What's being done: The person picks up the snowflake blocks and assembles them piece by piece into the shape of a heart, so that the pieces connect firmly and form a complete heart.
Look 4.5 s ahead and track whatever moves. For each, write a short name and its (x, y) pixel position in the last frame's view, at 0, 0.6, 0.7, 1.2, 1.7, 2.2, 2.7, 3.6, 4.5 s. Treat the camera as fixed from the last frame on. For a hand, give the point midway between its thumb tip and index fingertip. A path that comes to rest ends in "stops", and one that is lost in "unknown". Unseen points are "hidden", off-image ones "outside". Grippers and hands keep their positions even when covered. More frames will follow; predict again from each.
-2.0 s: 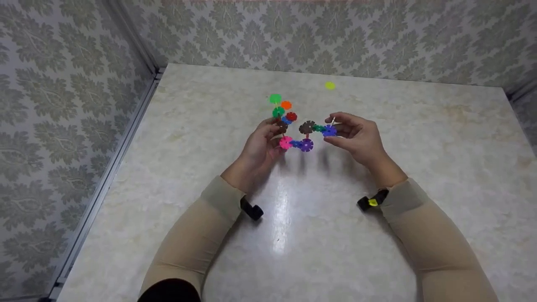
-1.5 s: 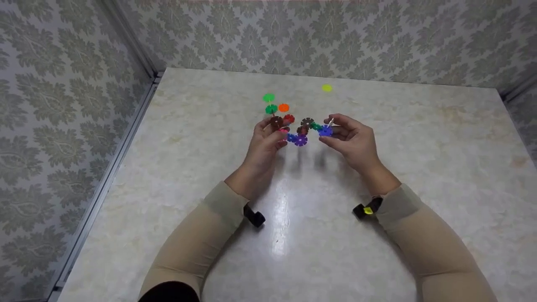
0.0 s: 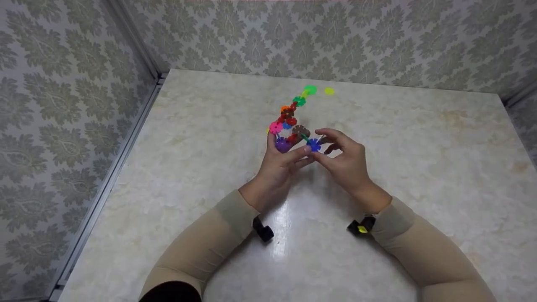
multicolored snowflake block chain: (284, 141) (277, 145) (276, 144) (278, 142) (275, 139) (271, 134) (273, 135) (270, 136) (268, 137)
brown snowflake block: (305, 133) (305, 133) (305, 133) (305, 133) (305, 133) (304, 133) (305, 129) (321, 131) (315, 132)
right hand: (307, 140) (301, 148) (300, 147) (303, 146) (305, 141) (300, 136) (300, 134) (317, 127) (310, 128)

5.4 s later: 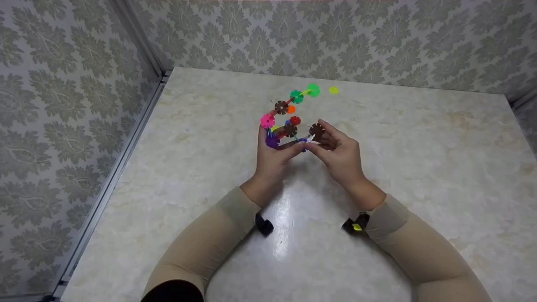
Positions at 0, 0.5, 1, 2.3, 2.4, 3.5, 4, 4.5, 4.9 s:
multicolored snowflake block chain: (273, 139) (273, 140) (275, 138) (290, 141) (290, 141) (290, 144) (286, 140) (284, 138) (279, 134)
left hand: (285, 127) (287, 127) (287, 124) (282, 122) (281, 123) (280, 123) (282, 125) (280, 124) (275, 121)
right hand: (306, 131) (308, 131) (311, 129) (318, 126) (318, 126) (316, 127) (314, 127) (315, 125) (317, 119)

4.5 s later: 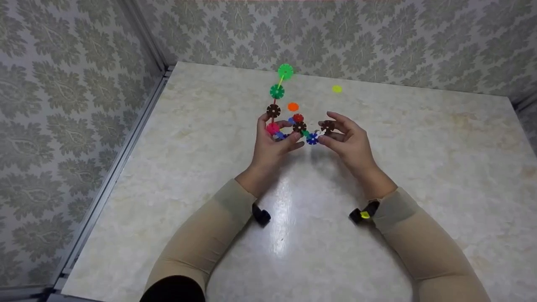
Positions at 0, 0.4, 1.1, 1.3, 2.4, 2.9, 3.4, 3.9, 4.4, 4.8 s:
multicolored snowflake block chain: (287, 136) (281, 132) (276, 130) (277, 131) (280, 133) stops
brown snowflake block: (328, 127) (323, 122) (317, 122) (318, 123) (321, 126) (324, 128) (323, 130) stops
red snowflake block: (298, 118) (298, 118) (298, 118) (304, 116) (340, 109) (327, 115) (325, 118) (323, 118) (322, 118) (322, 124)
left hand: (283, 121) (278, 118) (272, 117) (273, 117) (277, 121) stops
right hand: (318, 124) (320, 117) (296, 120) (299, 117) (334, 106) (321, 112) (318, 115) (315, 123) (315, 124) (314, 128)

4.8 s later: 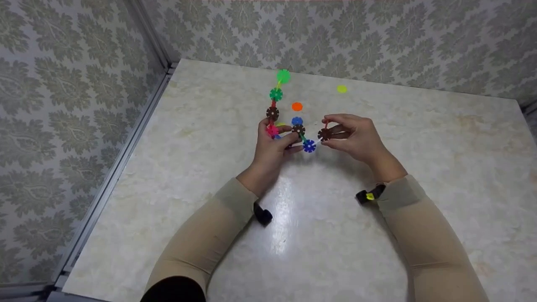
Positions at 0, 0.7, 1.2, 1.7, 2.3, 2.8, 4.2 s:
multicolored snowflake block chain: (284, 136) (285, 137) (285, 137) (279, 132) (275, 129) (277, 131) (282, 133)
brown snowflake block: (325, 134) (325, 138) (324, 136) (320, 127) (317, 124) (320, 127) (323, 132)
red snowflake block: (326, 125) (326, 129) (325, 127) (322, 116) (318, 114) (321, 117) (326, 121)
light blue snowflake block: (297, 121) (297, 121) (297, 121) (297, 121) (297, 121) (298, 121) (344, 109)
left hand: (283, 124) (283, 126) (283, 125) (278, 119) (273, 115) (276, 117) (281, 120)
right hand: (318, 129) (317, 133) (317, 133) (318, 125) (293, 119) (295, 126) (339, 106)

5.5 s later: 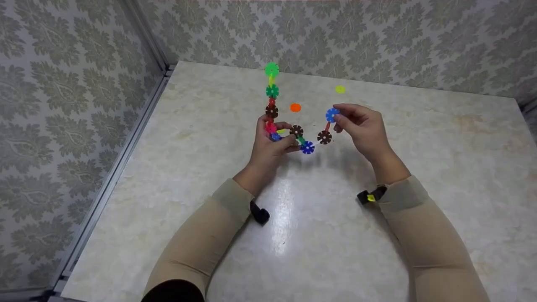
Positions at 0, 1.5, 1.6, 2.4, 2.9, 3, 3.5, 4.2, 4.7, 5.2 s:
light blue snowflake block: (332, 115) (328, 118) (327, 119) (326, 116) (326, 117) (326, 117) (324, 120) (323, 114) stops
right hand: (329, 112) (325, 115) (324, 115) (319, 120) (318, 121) (318, 121) (317, 123) (322, 109) (342, 82) (334, 89)

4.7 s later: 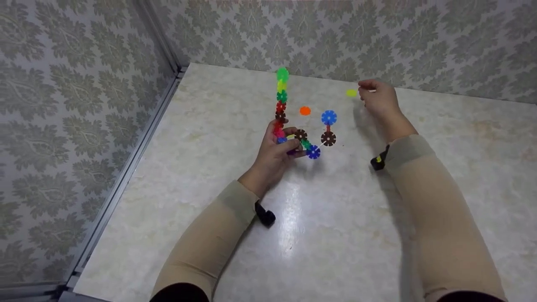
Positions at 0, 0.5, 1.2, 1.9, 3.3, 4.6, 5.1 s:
multicolored snowflake block chain: (288, 141) (287, 141) (289, 142) (298, 148) (297, 148) (300, 151) (302, 153)
brown snowflake block: (328, 138) (328, 139) (330, 141) (341, 151) (340, 151) (340, 157) (341, 158)
red snowflake block: (329, 128) (329, 129) (331, 131) (342, 141) (343, 141) (343, 147) (343, 147)
light blue snowflake block: (329, 117) (329, 119) (331, 120) (344, 131) (346, 131) (346, 136) (347, 137)
yellow snowflake block: (351, 93) (348, 93) (338, 101) (359, 116) (349, 121) (347, 124) (348, 127)
left hand: (289, 127) (289, 128) (291, 130) (300, 136) (300, 136) (303, 139) (304, 140)
right hand: (353, 86) (345, 92) (334, 97) (355, 110) (340, 121) (338, 129) (337, 131)

